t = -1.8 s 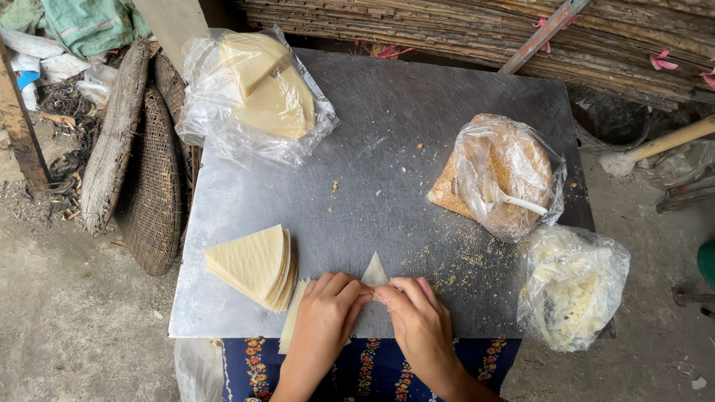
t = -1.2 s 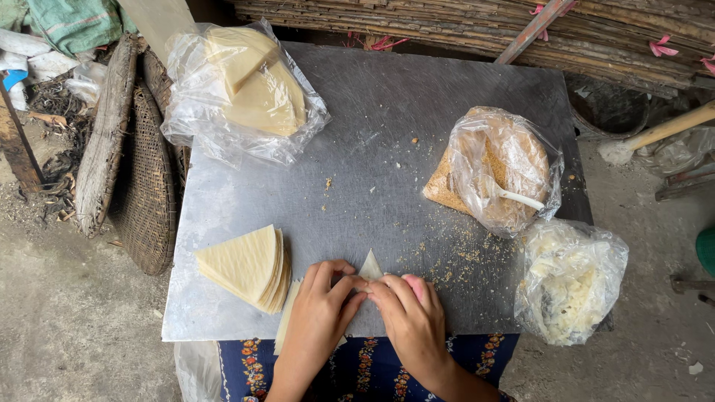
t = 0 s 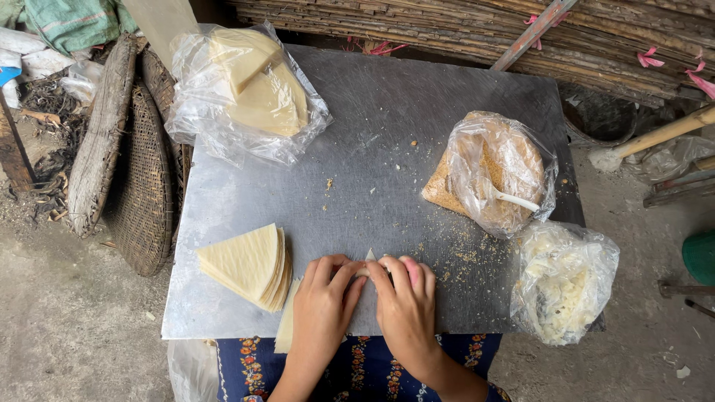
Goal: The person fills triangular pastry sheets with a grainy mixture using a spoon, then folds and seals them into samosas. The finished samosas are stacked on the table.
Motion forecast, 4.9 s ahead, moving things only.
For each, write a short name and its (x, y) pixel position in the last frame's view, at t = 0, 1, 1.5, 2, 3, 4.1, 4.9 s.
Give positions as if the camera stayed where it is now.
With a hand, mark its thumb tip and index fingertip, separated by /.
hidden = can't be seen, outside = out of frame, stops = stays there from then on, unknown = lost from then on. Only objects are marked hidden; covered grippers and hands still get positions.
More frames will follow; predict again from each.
small rolled pastry sheet: (368, 268) (363, 256) (371, 238) (174, 338) hidden hidden hidden
triangular pastry sheet: hidden hidden hidden (313, 298) (408, 247) (381, 187) (381, 187)
triangular pastry sheet: hidden hidden hidden hidden hidden (336, 263) (370, 209)
triangular pastry sheet: (286, 318) (286, 318) (286, 318) (286, 318) (286, 318) (286, 318) (316, 296)
left hand: (363, 280)/(359, 263) (363, 279)/(362, 257) (365, 244)/(361, 229) (179, 326)/(170, 326) (164, 306)/(156, 293) (323, 245)/(319, 220) (304, 312)/(309, 296)
right hand: (375, 280)/(371, 261) (376, 266)/(373, 246) (422, 264)/(426, 243) (331, 331)/(327, 313) (427, 242)/(418, 233) (335, 251)/(330, 235) (382, 227)/(388, 226)

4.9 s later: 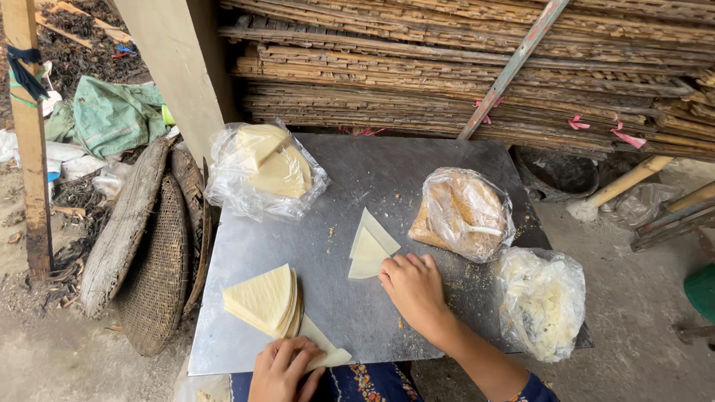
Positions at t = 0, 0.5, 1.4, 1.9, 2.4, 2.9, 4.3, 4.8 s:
triangular pastry sheet: (323, 346) (336, 339) (372, 276) (375, 281) (376, 280) (369, 284) (375, 275) (375, 275)
triangular pastry sheet: hidden hidden hidden hidden hidden hidden (367, 343) (352, 342)
left hand: (311, 369)/(316, 350) (326, 328)/(327, 328) (357, 313)/(350, 287) (359, 309)/(351, 296) (361, 296)/(351, 288) (355, 304)/(345, 295) (345, 320)/(345, 316) (343, 312)/(343, 317)
right hand: (380, 275)/(386, 274) (341, 335)/(336, 317) (383, 298)/(382, 291) (393, 283)/(394, 272) (387, 273)/(393, 269) (386, 271)/(392, 268) (355, 333)/(346, 296) (362, 325)/(365, 318)

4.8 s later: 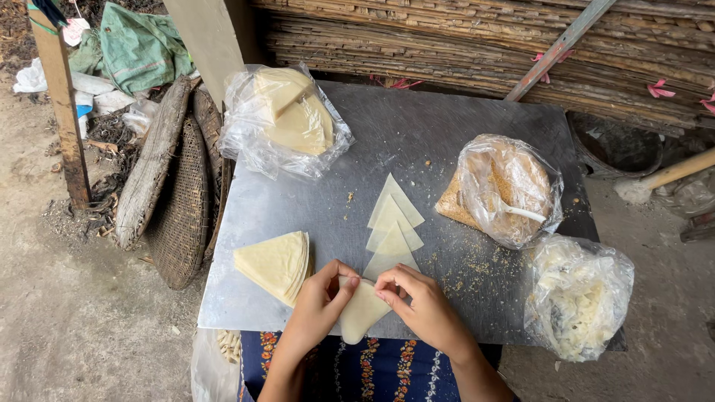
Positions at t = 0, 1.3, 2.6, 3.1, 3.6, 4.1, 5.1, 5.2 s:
triangular pastry sheet: (362, 309) hidden (375, 309) (375, 308) (386, 296) (391, 293) (397, 272) (397, 272)
triangular pastry sheet: hidden (289, 273) (288, 269) (293, 267) (296, 265) (297, 265) (392, 312) (391, 310)
left hand: (356, 279)/(356, 283) (268, 283)/(267, 278) (269, 269)/(267, 266) (273, 268)/(270, 267) (276, 268)/(274, 267) (283, 269)/(281, 269) (385, 310)/(386, 304) (381, 308)/(383, 301)
right hand: (374, 295)/(378, 287) (396, 279)/(395, 266) (410, 284)/(414, 270) (382, 328)/(388, 324) (401, 316)/(395, 312) (419, 303)/(410, 300) (392, 319)/(396, 299) (395, 316)/(399, 301)

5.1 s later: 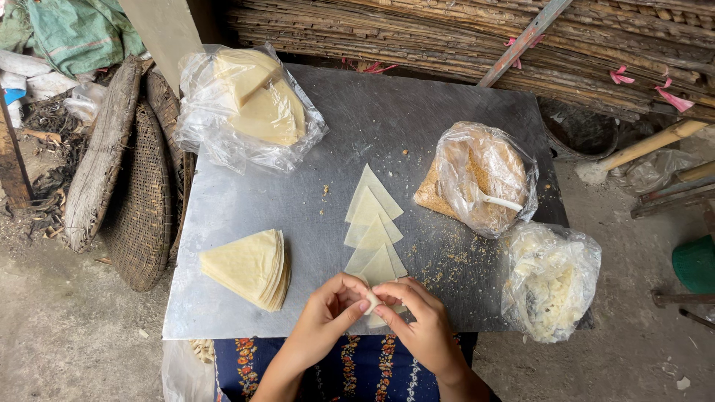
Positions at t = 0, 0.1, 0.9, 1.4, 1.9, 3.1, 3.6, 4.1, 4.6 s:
triangular pastry sheet: (373, 304) (372, 302) (371, 299) (388, 281) (400, 259) (378, 293) (385, 304) stops
curled triangular pastry sheet: hidden hidden hidden (371, 297) (280, 270) stops
left hand: (366, 303)/(367, 296) (362, 301)/(363, 293) (365, 304)/(360, 299) (362, 308)/(355, 303) (248, 283)/(238, 264) (368, 309)/(362, 281) (349, 324)/(353, 312) (332, 312)/(331, 294) (327, 302)/(328, 291)
right hand: (373, 311)/(377, 291) (377, 307)/(380, 292) (373, 308)/(376, 297) (412, 284)/(409, 275) (419, 278)/(417, 266) (384, 305)/(379, 289) (415, 328)/(418, 315) (542, 339)/(533, 303) (520, 344)/(521, 319)

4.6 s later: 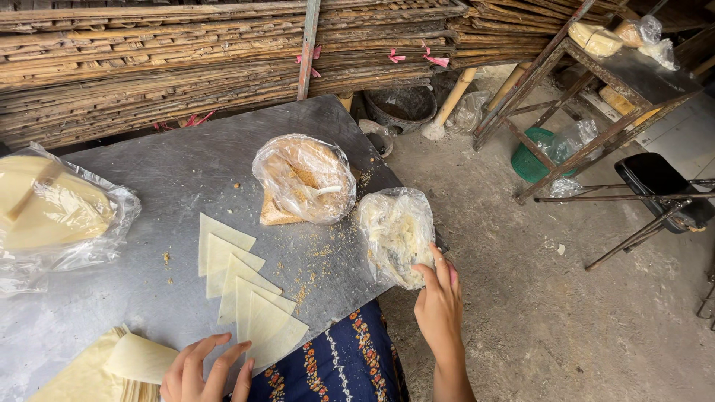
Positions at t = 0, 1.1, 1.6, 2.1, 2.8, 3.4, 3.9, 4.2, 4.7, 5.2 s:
left hand: (249, 357)/(244, 346) (273, 346)/(266, 339) (279, 345)/(265, 337) (277, 342)/(264, 335) (262, 351)/(247, 344) (259, 352)/(242, 344) (260, 353)/(245, 344) (260, 353)/(245, 344) (261, 354)/(246, 343) (269, 348)/(250, 348)
right hand: (428, 288)/(418, 268) (319, 308)/(272, 315) (318, 295)/(264, 305) (309, 284)/(258, 289) (435, 296)/(415, 265) (430, 305)/(412, 287) (425, 308)/(415, 282) (415, 308)/(410, 285) (425, 310)/(420, 284) (422, 296)/(414, 283)

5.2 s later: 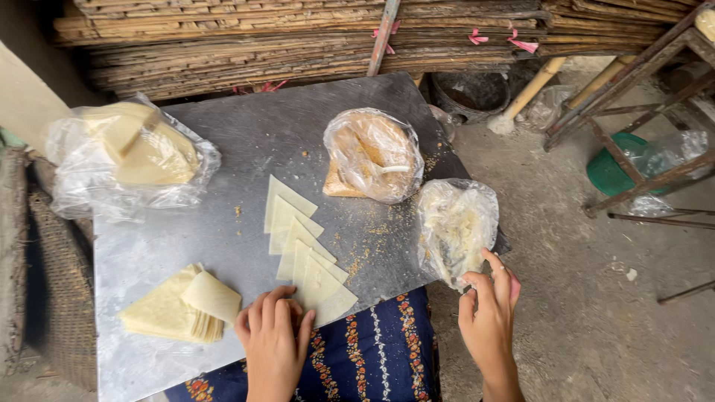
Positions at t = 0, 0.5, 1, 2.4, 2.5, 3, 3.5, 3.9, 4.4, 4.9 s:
left hand: (311, 312)/(295, 308) (312, 291)/(300, 269) (315, 294)/(307, 275) (298, 269)/(295, 251) (299, 269)/(295, 252) (298, 270)/(294, 252) (299, 268)/(294, 252) (300, 268)/(296, 252) (300, 264)/(296, 248) (301, 265)/(292, 241)
right hand: (468, 293)/(462, 278) (353, 263)/(312, 256) (356, 258)/(311, 251) (350, 242)/(313, 234) (341, 244)/(311, 232) (344, 235)/(304, 230) (351, 232)/(301, 236) (353, 229)/(306, 237) (344, 210)/(296, 201) (332, 197)/(289, 186)

